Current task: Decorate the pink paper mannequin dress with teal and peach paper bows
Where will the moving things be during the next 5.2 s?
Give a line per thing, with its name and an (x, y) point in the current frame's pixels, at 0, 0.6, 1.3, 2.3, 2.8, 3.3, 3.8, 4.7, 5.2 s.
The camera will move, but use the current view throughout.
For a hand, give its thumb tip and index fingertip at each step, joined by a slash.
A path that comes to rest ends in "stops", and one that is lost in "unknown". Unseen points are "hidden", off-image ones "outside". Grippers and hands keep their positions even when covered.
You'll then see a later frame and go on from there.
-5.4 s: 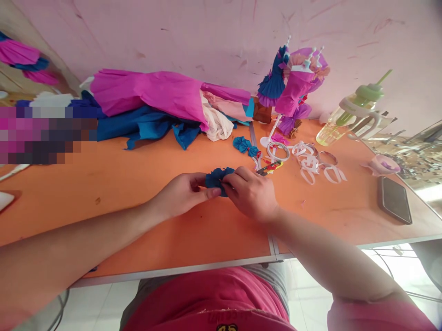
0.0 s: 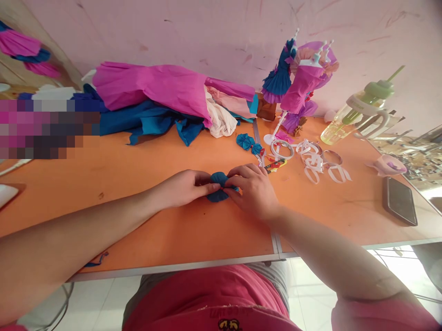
large teal pleated paper bow: (219, 186) (223, 191) (222, 191) (222, 188) (222, 179) (220, 191) (227, 179) (225, 192) (223, 194)
left hand: (218, 185)/(215, 185) (216, 191)/(220, 188) (210, 199)/(217, 199) (221, 197)/(217, 182) (227, 182)/(228, 183) (224, 192)/(221, 190) (223, 179)/(223, 175) (218, 188)/(219, 178) (215, 187)/(216, 187)
right hand: (227, 188)/(227, 187) (232, 192)/(231, 192) (230, 200)/(225, 203) (228, 183)/(231, 176) (230, 177)/(230, 173) (229, 189)/(222, 181) (236, 177)/(232, 165) (230, 191)/(229, 177) (231, 188)/(230, 184)

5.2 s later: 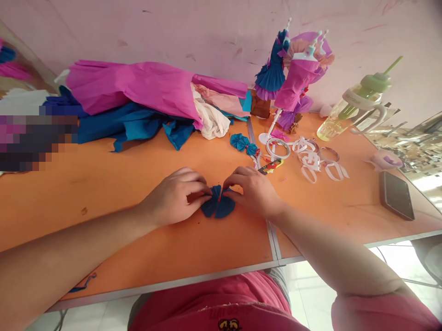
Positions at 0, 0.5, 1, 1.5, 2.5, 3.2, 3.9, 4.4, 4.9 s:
large teal pleated paper bow: (218, 202) (216, 203) (216, 204) (217, 200) (215, 204) (210, 190) (215, 200) stops
left hand: (209, 195)/(210, 194) (210, 192)/(214, 191) (211, 204)/(211, 203) (208, 199)/(209, 200) (213, 200)/(211, 200) (204, 186)/(204, 187) (210, 196)/(212, 196) (210, 202)/(211, 199) (212, 198)/(212, 196)
right hand: (225, 195)/(225, 190) (223, 199)/(220, 197) (221, 200)/(224, 200) (224, 197)/(219, 194) (221, 201)/(225, 193) (226, 197)/(219, 204) (222, 199)/(217, 182) (222, 200)/(221, 197) (222, 200)/(221, 198)

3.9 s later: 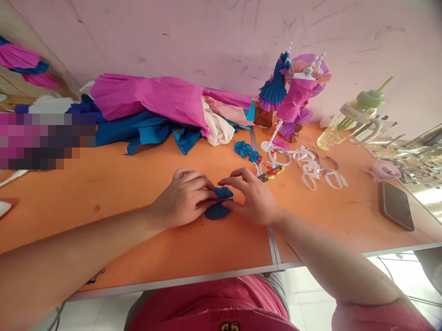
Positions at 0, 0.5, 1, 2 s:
large teal pleated paper bow: (219, 202) (219, 204) (219, 205) (242, 149)
left hand: (214, 199)/(216, 199) (213, 204)/(214, 201) (216, 201)/(215, 199) (210, 177)/(212, 179)
right hand: (226, 201)/(222, 185) (225, 203)/(224, 200) (225, 203)/(224, 200) (247, 148)/(249, 147)

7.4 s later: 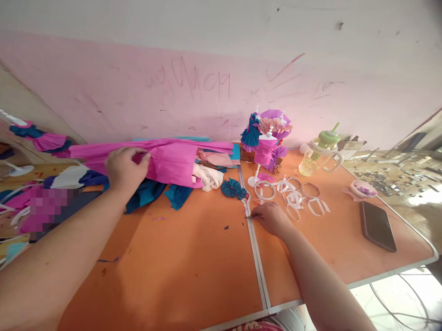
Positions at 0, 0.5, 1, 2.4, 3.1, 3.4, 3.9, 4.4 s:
yellow-handled thread snips: (255, 216) (253, 213) (253, 208) (215, 220) (221, 212) (194, 225) (196, 240) (212, 263)
teal crepe paper sheet: (153, 193) (139, 189) (147, 205) (134, 229) (132, 232) (129, 221) (138, 214) (142, 215)
right hand: (255, 215)/(252, 217) (254, 213)/(249, 214) (253, 206)/(250, 207) (210, 214)/(225, 229) (217, 203)/(228, 214) (187, 217)/(189, 232) (194, 229)/(194, 246) (208, 244)/(203, 263)

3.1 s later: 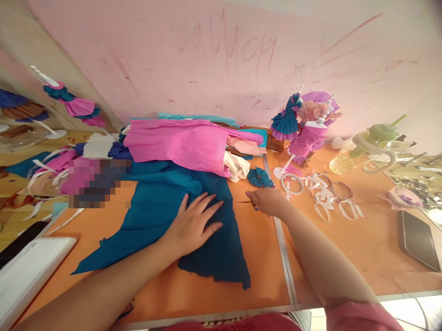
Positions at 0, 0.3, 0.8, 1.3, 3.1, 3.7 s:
yellow-handled thread snips: (250, 202) (229, 214) (229, 229) (243, 254) (244, 213) (247, 214)
teal crepe paper sheet: (173, 214) (167, 202) (178, 198) (183, 200) (205, 171) (209, 181)
left hand: (217, 227)/(220, 205) (213, 213)/(213, 193) (212, 215)/(210, 196) (216, 230)/(218, 230) (226, 178)/(217, 176) (230, 200)/(230, 192)
right hand: (248, 193)/(257, 206) (223, 205)/(223, 220) (227, 218)/(227, 235) (239, 234)/(234, 252) (250, 212)/(240, 221) (253, 215)/(244, 217)

